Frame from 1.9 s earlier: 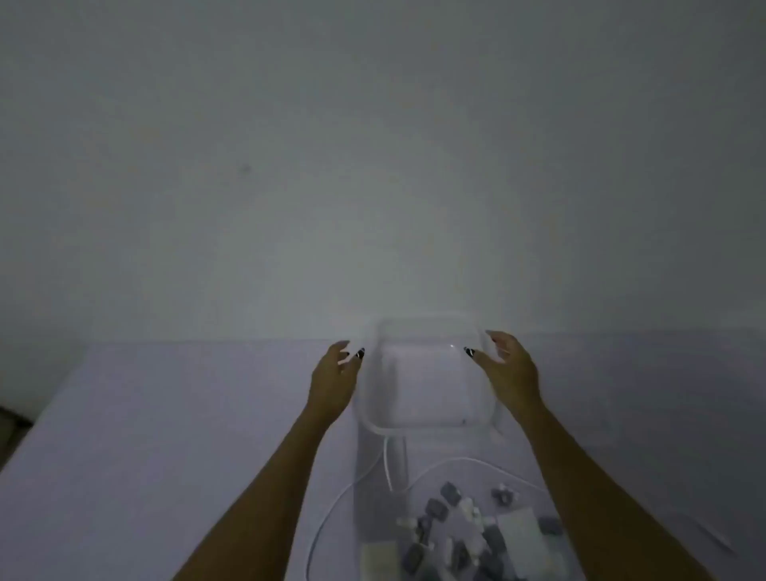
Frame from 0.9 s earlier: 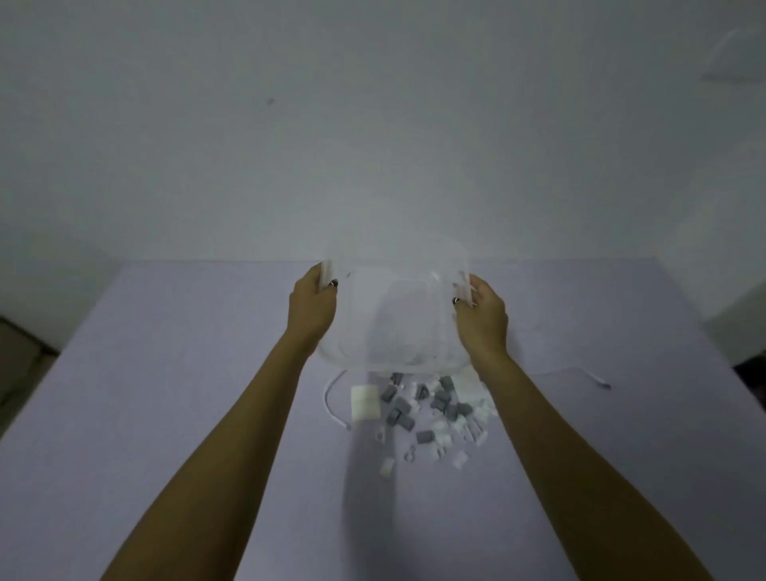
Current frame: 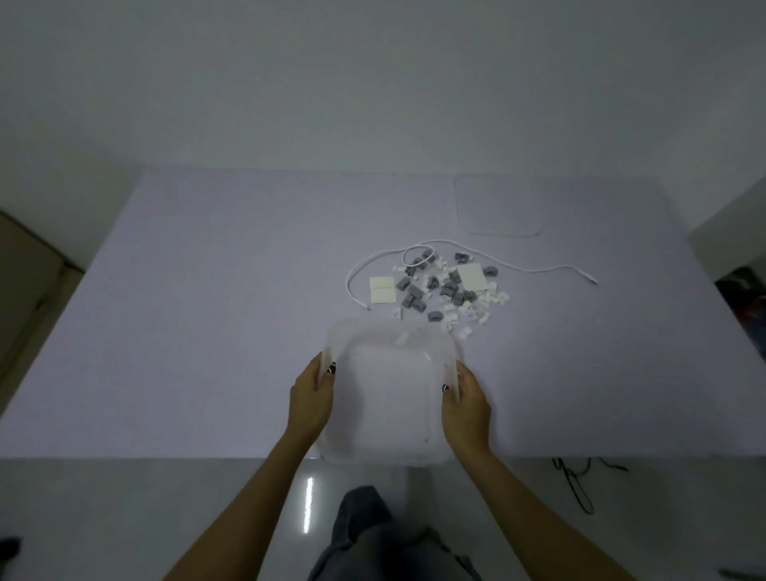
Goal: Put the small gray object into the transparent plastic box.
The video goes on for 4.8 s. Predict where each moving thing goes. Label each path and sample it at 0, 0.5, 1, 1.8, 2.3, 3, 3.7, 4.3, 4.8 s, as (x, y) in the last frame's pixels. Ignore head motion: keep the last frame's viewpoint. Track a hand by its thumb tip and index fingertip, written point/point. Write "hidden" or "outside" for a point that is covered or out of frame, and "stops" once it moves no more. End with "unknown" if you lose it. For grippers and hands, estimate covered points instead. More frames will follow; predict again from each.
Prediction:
handful of gray clips: hidden hidden hidden (419, 304) (385, 269) (389, 266) (393, 264) (402, 279) (398, 267)
handful of gray clips: hidden hidden hidden (437, 312) (437, 270) (462, 273) (487, 276) (498, 271) (508, 266)
left hand: (333, 364)/(332, 354) (328, 368)/(328, 357) (326, 335)/(301, 312) (423, 303)/(419, 296) (387, 269)/(377, 264) (427, 296)/(401, 285) (402, 269)/(398, 259) (418, 288)/(400, 276) (413, 268)/(403, 264)
right hand: (450, 386)/(456, 364) (445, 384)/(450, 361) (470, 340)/(472, 325) (434, 310)/(438, 307) (438, 272)/(445, 265) (420, 271)/(429, 279) (473, 262)/(466, 256) (452, 270)/(456, 274) (498, 258)/(498, 253)

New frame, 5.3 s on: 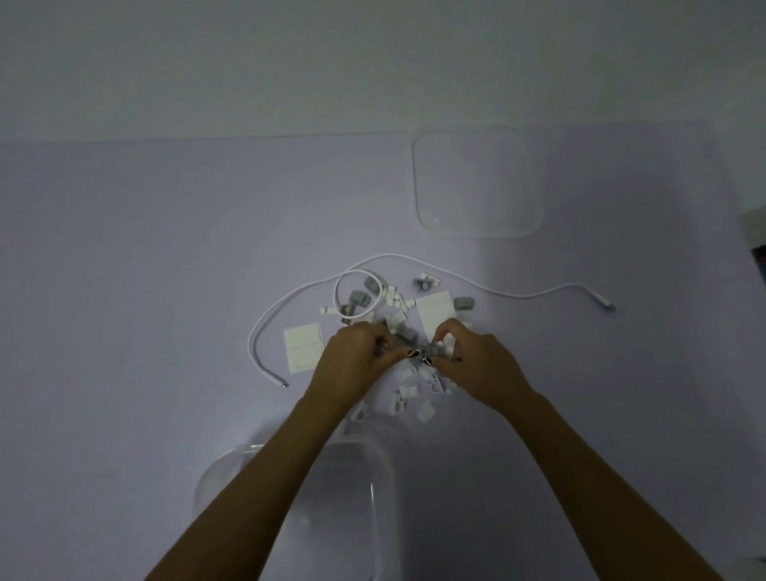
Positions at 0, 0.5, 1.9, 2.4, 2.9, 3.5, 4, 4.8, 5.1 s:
handful of gray clips: (383, 346) (407, 339) (395, 335) (399, 344) (380, 327) (283, 478) (323, 452) (336, 466) (341, 472)
handful of gray clips: (436, 352) (482, 356) (481, 300) (478, 306) (484, 303) (361, 473) (345, 446) (358, 475) (361, 474)
left hand: (406, 347)/(393, 347) (416, 343)/(394, 330) (407, 346)/(406, 330) (414, 358)/(409, 337) (405, 336)/(408, 332) (308, 511)/(312, 509) (327, 497)/(329, 472) (326, 498)/(322, 468) (339, 524)/(321, 471)
right hand: (434, 356)/(443, 346) (466, 334)/(462, 337) (473, 301)/(484, 301) (473, 306)/(484, 304) (477, 301)/(488, 305) (337, 504)/(345, 508) (340, 476)/(344, 451) (364, 497)/(350, 476) (375, 476)/(364, 462)

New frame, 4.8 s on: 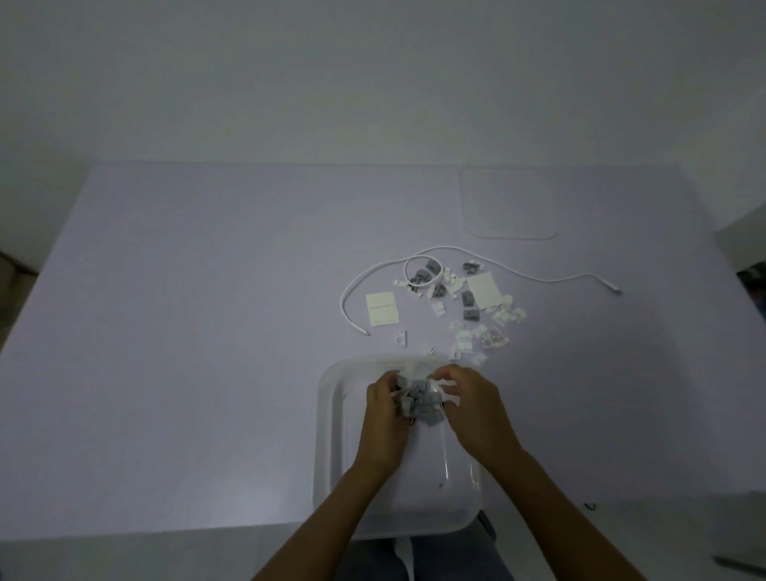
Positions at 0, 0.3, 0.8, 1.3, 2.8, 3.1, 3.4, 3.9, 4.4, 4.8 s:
handful of gray clips: (423, 276) (423, 276) (423, 276) (424, 275) (421, 274) (411, 262) (414, 265) (421, 271) (427, 276) (428, 271)
handful of gray clips: (469, 307) (469, 307) (469, 307) (470, 295) (478, 297) (442, 292) (442, 294) (502, 261) (484, 277) (470, 274)
white cable: (436, 248) (436, 248) (436, 248) (433, 254) (434, 258) (432, 259) (424, 264) (427, 265) (441, 263) (442, 262)
left hand: (412, 402)/(409, 380) (430, 408)/(412, 376) (440, 293)/(445, 276) (424, 280)/(415, 272) (431, 272)/(419, 264) (422, 257)/(422, 253) (411, 247)/(416, 259) (402, 266)/(406, 266) (436, 265)/(427, 264) (442, 262)/(423, 271)
right hand: (445, 396)/(433, 381) (454, 378)/(447, 365) (484, 298)/(487, 290) (469, 292)/(473, 279) (471, 276)/(481, 271) (446, 285)/(442, 268) (443, 279)/(446, 277) (504, 236)/(503, 242) (493, 267)/(488, 269) (476, 269)/(479, 266)

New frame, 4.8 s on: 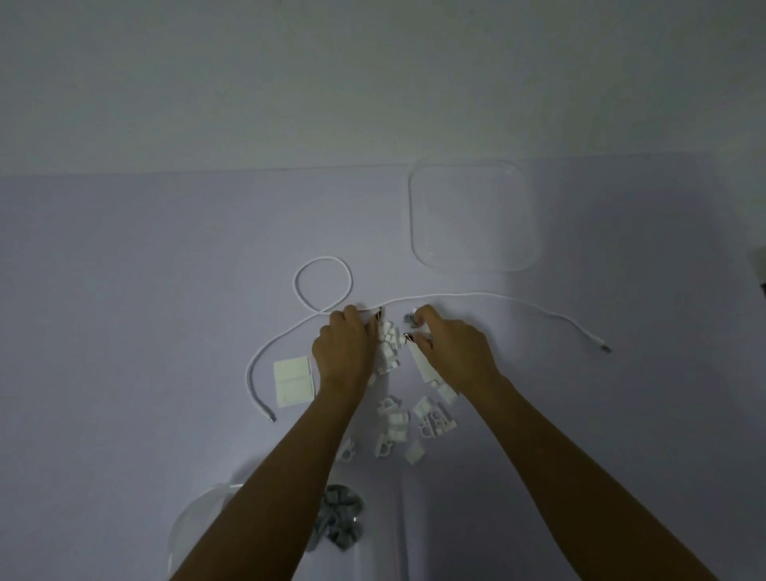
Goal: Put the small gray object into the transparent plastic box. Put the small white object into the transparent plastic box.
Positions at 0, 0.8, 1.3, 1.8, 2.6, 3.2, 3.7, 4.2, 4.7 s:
handful of gray clips: (348, 333) (331, 345) (254, 543) (301, 515) (299, 520) (302, 516) (302, 516) hidden hidden
handful of gray clips: (414, 320) (447, 364) (341, 549) (337, 537) (335, 516) (340, 525) (340, 525) hidden hidden
handful of white clips: hidden hidden hidden hidden hidden (410, 464) (412, 455) (410, 450) (449, 419)
left hand: (371, 315)/(350, 323) (338, 320)/(344, 340) (235, 507)/(250, 557) (272, 531)/(289, 506) (268, 565)/(280, 530) (332, 430)/(320, 406) (306, 391)/(325, 385) (357, 463)/(342, 422) (352, 442)/(343, 417)
right hand: (413, 328)/(421, 318) (432, 335)/(413, 341) (289, 544)/(278, 549) (307, 570)/(308, 531) outside/(329, 544) (417, 471)/(421, 442) (405, 465)/(400, 437) (408, 458)/(394, 436) (446, 397)/(434, 399)

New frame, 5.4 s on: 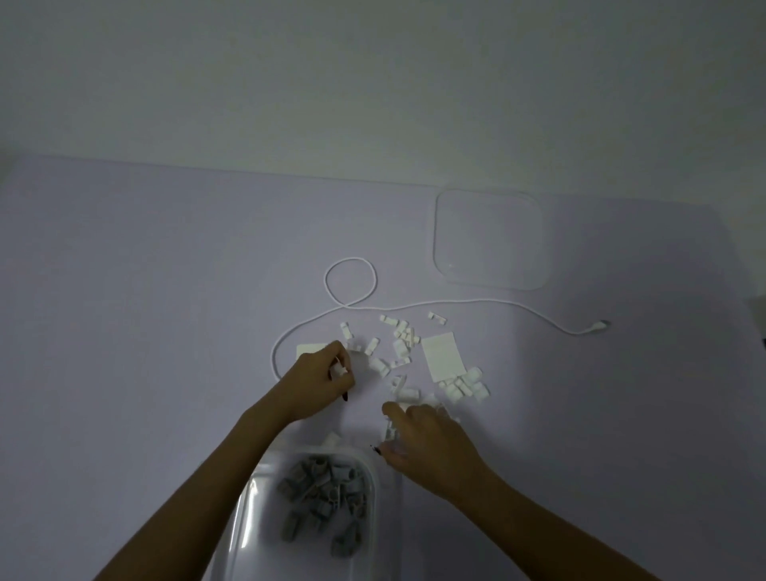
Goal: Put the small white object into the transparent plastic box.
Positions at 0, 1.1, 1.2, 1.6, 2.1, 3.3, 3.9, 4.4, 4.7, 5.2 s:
handful of white clips: (339, 369) hidden hidden (338, 432) (341, 365) (359, 348) (361, 347) (363, 347) (351, 346) (362, 364)
handful of white clips: (394, 431) (416, 412) (421, 412) hidden hidden hidden (523, 386) (498, 368) (482, 366) (486, 368)
white square adhesive pad: (443, 357) (443, 357) (443, 357) (443, 357) (443, 357) (443, 357) (443, 357) (443, 357) (443, 357) (460, 328)
left hand: (348, 376)/(347, 375) (350, 440)/(317, 429) (349, 441)/(317, 427) (350, 422)/(327, 424) (356, 353)/(348, 349) (353, 334)/(360, 351) (394, 361)/(369, 344) (370, 345)/(351, 360) (371, 350)/(363, 338) (368, 345)/(380, 348)
right hand: (381, 446)/(385, 415) (410, 414)/(407, 409) (416, 412)/(410, 407) (432, 397)/(430, 409) (407, 374)/(416, 380) (407, 379)/(410, 370) (518, 361)/(512, 370) (469, 362)/(492, 368) (462, 364)/(482, 363) (487, 357)/(478, 363)

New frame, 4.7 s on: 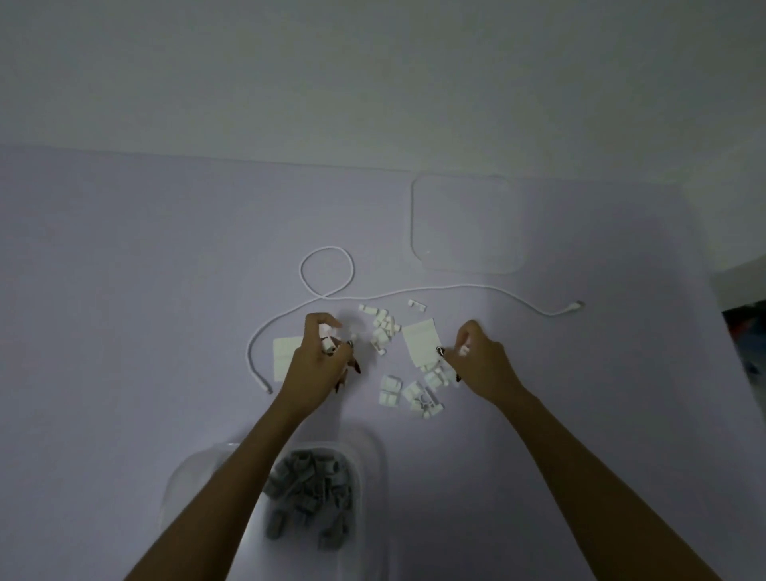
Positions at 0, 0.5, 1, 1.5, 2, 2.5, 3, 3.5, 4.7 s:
handful of white clips: (330, 338) (342, 356) (316, 369) (195, 520) (197, 529) (206, 502) (205, 507) hidden hidden
handful of white clips: (463, 351) (467, 353) (483, 361) (304, 502) (243, 506) (231, 492) (240, 484) hidden hidden
white square adhesive pad: (423, 343) (440, 315) (443, 309) stops
small white clip: hidden (457, 362) (471, 387) (472, 387) (472, 387) (472, 387) (472, 387) (472, 387) hidden
left hand: (351, 342)/(342, 329) (347, 337)/(361, 338) (325, 350)/(336, 353) (205, 483)/(228, 482) (195, 502)/(226, 505) (210, 510)/(210, 475) (206, 506)/(231, 498) (285, 458)/(292, 422) (398, 355)/(403, 345)
right hand: (443, 350)/(463, 348) (467, 342)/(459, 348) (471, 341)/(465, 346) (271, 471)/(255, 484) (245, 487)/(215, 495) (241, 506)/(224, 491) (227, 501)/(228, 470) (325, 457)/(327, 430) (494, 385)/(488, 391)

